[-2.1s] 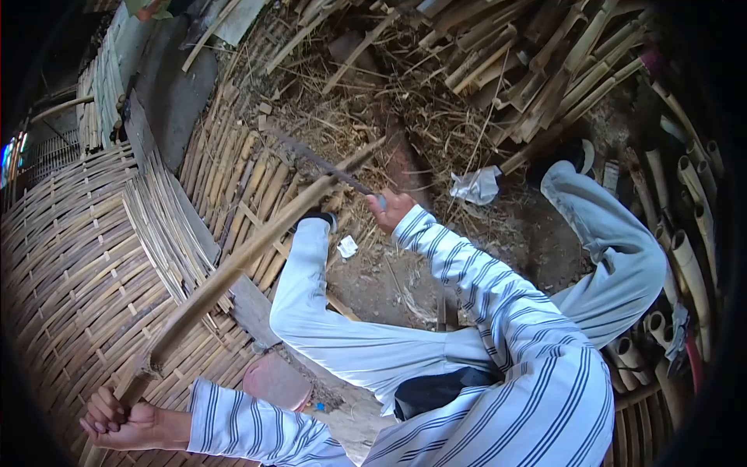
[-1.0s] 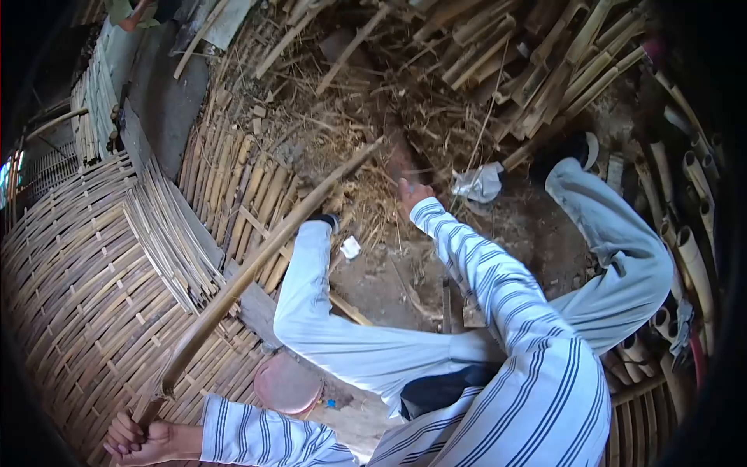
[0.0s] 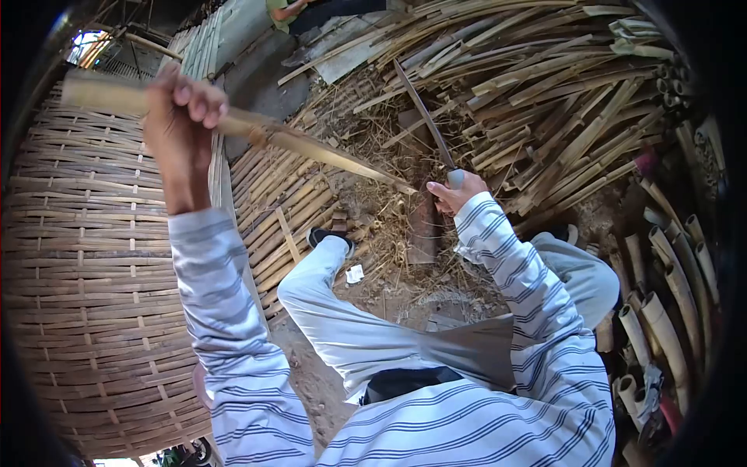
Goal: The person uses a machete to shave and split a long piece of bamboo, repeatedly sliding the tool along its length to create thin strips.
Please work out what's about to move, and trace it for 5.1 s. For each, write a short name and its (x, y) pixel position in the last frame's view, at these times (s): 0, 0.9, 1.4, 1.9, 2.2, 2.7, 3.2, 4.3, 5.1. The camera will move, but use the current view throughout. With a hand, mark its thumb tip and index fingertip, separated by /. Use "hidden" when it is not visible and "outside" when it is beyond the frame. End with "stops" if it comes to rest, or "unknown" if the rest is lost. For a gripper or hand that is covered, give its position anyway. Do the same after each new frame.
long bamboo strip: (274, 135) (301, 109) (287, 127) (308, 149) (300, 159) (296, 164) (287, 167) (287, 162) (272, 131)
machete with a grey handle: (430, 126) (409, 129) (403, 178) (414, 199) (378, 192) (380, 190) (393, 206) (418, 202) (432, 187)
left hand: (170, 67)/(179, 96) (206, 23)/(209, 48) (177, 73)/(179, 119) (161, 101)/(159, 140) (151, 113)/(150, 149) (153, 117)/(153, 153) (148, 119)/(144, 151) (151, 124)/(150, 158) (161, 83)/(163, 107)
right hand: (432, 187)/(448, 191) (443, 168)/(437, 203) (418, 212)/(419, 226) (421, 211)/(419, 228) (396, 207)/(396, 216) (396, 207)/(396, 215) (404, 216)/(406, 223) (417, 211)/(421, 221) (427, 206)/(440, 221)

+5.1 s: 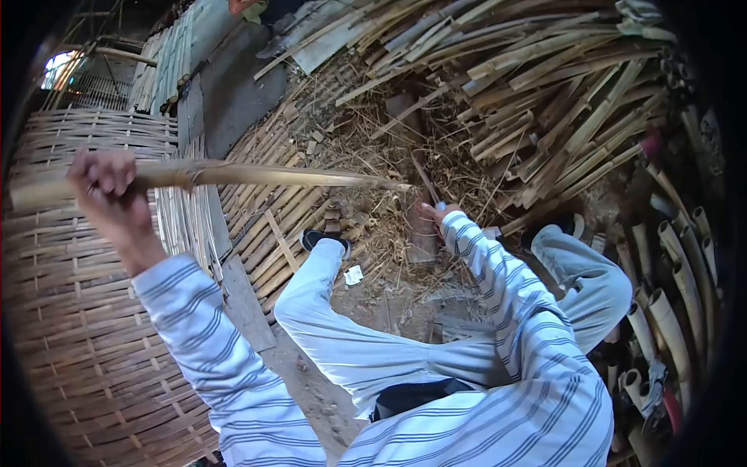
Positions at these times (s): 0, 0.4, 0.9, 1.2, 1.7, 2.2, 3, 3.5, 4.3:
long bamboo strip: (228, 173) (233, 190) (443, 113) (529, 100) (556, 134) (447, 198) (257, 285) (267, 262) (248, 187)
machete with a grey handle: (427, 184) (428, 92) (460, 110) (464, 57) (577, 94) (505, 135) (434, 236) (473, 199) (372, 158)
left hand: (82, 151)/(92, 180) (65, 47)/(77, 121) unknown
right hand: (423, 205)/(438, 220) (427, 221)/(452, 193) (434, 202)/(450, 183) (448, 173)/(470, 157) (518, 137)/(518, 133) (461, 168)/(458, 178) (427, 264)/(431, 272) (462, 229)/(469, 235) (398, 195)/(408, 195)

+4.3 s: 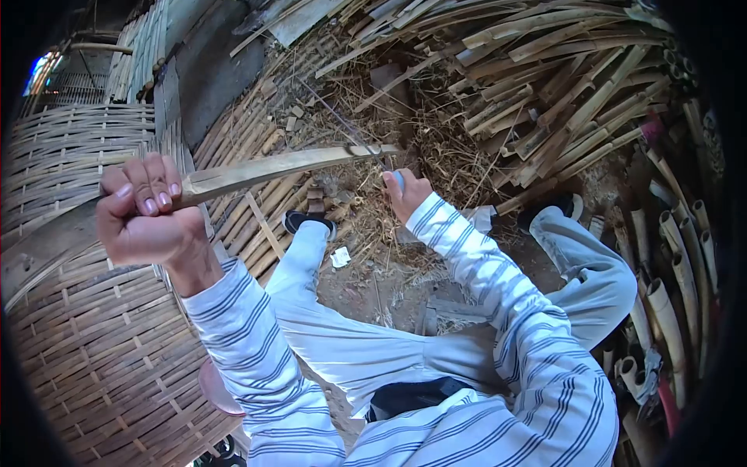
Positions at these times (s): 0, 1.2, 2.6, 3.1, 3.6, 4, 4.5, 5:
long bamboo strip: (198, 187) (210, 208) (237, 317) (194, 260) (169, 200) (147, 163) (207, 151) (214, 155)
machete with a grey handle: (356, 134) (362, 145) (451, 93) (461, 85) (451, 72) (426, 67) (377, 135) (363, 119)
left hand: (120, 189)/(128, 209) (139, 229)/(141, 245) (144, 335)/(150, 348) (100, 293)/(110, 310) (119, 186)/(120, 212) (161, 129)/(157, 156) (145, 153)/(141, 178) (138, 157)/(136, 182)
right hand: (388, 175)/(399, 175) (387, 173)/(401, 174) (470, 142)/(462, 158) (482, 137)/(468, 160) (475, 128)/(463, 154) (453, 147)/(446, 160) (399, 184)/(402, 173) (392, 172)/(404, 171)

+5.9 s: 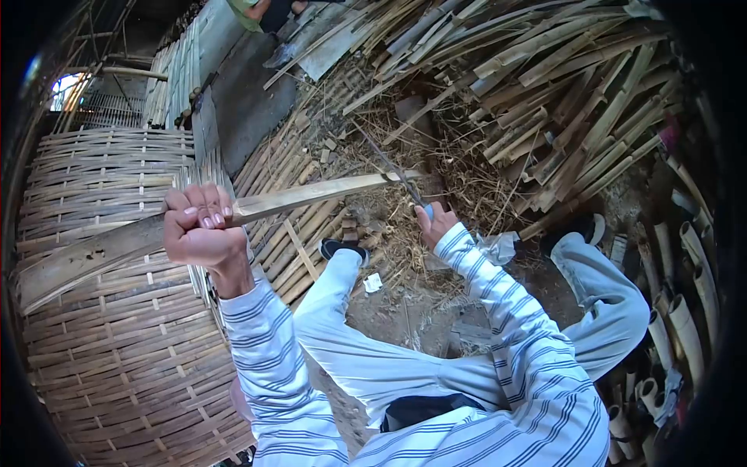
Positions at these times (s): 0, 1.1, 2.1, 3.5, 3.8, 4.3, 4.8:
long bamboo strip: (239, 210) (260, 206) (260, 211) (237, 237) (241, 228) (239, 216) (245, 222)
machete with a grey handle: (397, 172) (422, 185) (422, 192) (412, 189) (413, 195) (421, 191) (383, 185)
left hand: (187, 207)/(187, 223) (201, 200)/(199, 219) (199, 212)/(193, 228) (159, 223)/(173, 255) (158, 219)/(172, 249) (158, 219)/(165, 246) (168, 245)/(170, 260)
right hand: (422, 212)/(433, 212) (442, 200)/(432, 223) (425, 215)/(433, 210) (411, 220)/(413, 218) (417, 214)/(422, 218) (428, 213)/(436, 218) (404, 220)/(413, 221)

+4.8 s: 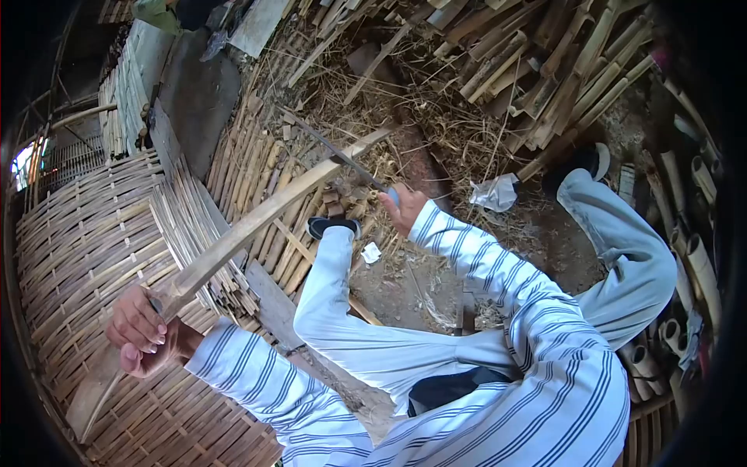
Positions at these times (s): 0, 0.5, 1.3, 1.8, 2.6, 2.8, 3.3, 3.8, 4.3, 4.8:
long bamboo strip: (193, 277) (188, 289) (196, 306) (204, 286) (202, 293) (203, 292) (191, 275) (198, 329) (172, 297) (177, 276)
machete with a grey handle: (348, 161) (319, 166) (308, 179) (332, 162) (361, 138) (355, 143) (354, 142) (387, 103) (367, 147) (366, 124)
left hand: (127, 342)/(138, 349) (131, 339)/(144, 348) (143, 367)/(156, 371) (139, 362)/(148, 367) (143, 364)/(152, 371) (143, 360)/(152, 368) (131, 355)/(130, 345) (126, 380)/(150, 384) (85, 334)/(111, 349) (93, 319)/(113, 336)
right hand: (382, 197)/(394, 193) (365, 198)/(379, 191) (361, 212)/(374, 204) (382, 190)/(392, 187) (380, 167)/(395, 167) (381, 174)/(393, 174) (397, 175)/(407, 174) (420, 169)/(433, 151) (404, 194)/(411, 195) (397, 163)/(402, 176)

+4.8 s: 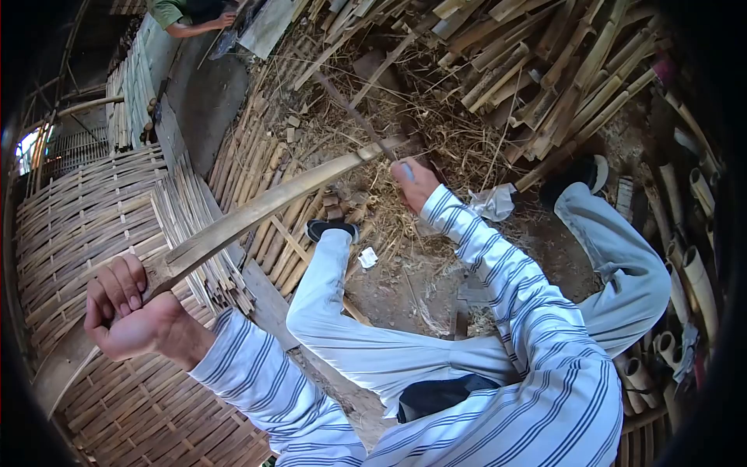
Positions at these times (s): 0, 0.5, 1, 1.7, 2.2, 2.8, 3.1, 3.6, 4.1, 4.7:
long bamboo strip: (177, 262) (169, 271) (166, 276) (176, 301) (186, 303) (185, 303) (186, 297) (184, 287) (174, 299) (171, 309)
machete with a grey handle: (368, 128) (371, 139) (393, 173) (373, 170) (369, 149) (375, 154) (377, 156) (387, 163) (394, 173) (386, 144)
left hand: (92, 296)/(110, 315) (90, 296)/(110, 315) (97, 296)/(114, 312) (102, 325)/(124, 340) (110, 335)/(135, 350) (113, 333)/(134, 350) (114, 329)/(133, 345) (107, 322)/(128, 339) stops
right hand: (396, 168)/(401, 181) (398, 175)/(396, 184) (408, 211)/(417, 200) (405, 189)/(411, 192) (399, 180)/(410, 190) (399, 172)/(409, 177) (400, 179)/(409, 182) (410, 188)/(415, 194) (430, 204)/(440, 217) (423, 202)/(426, 205)

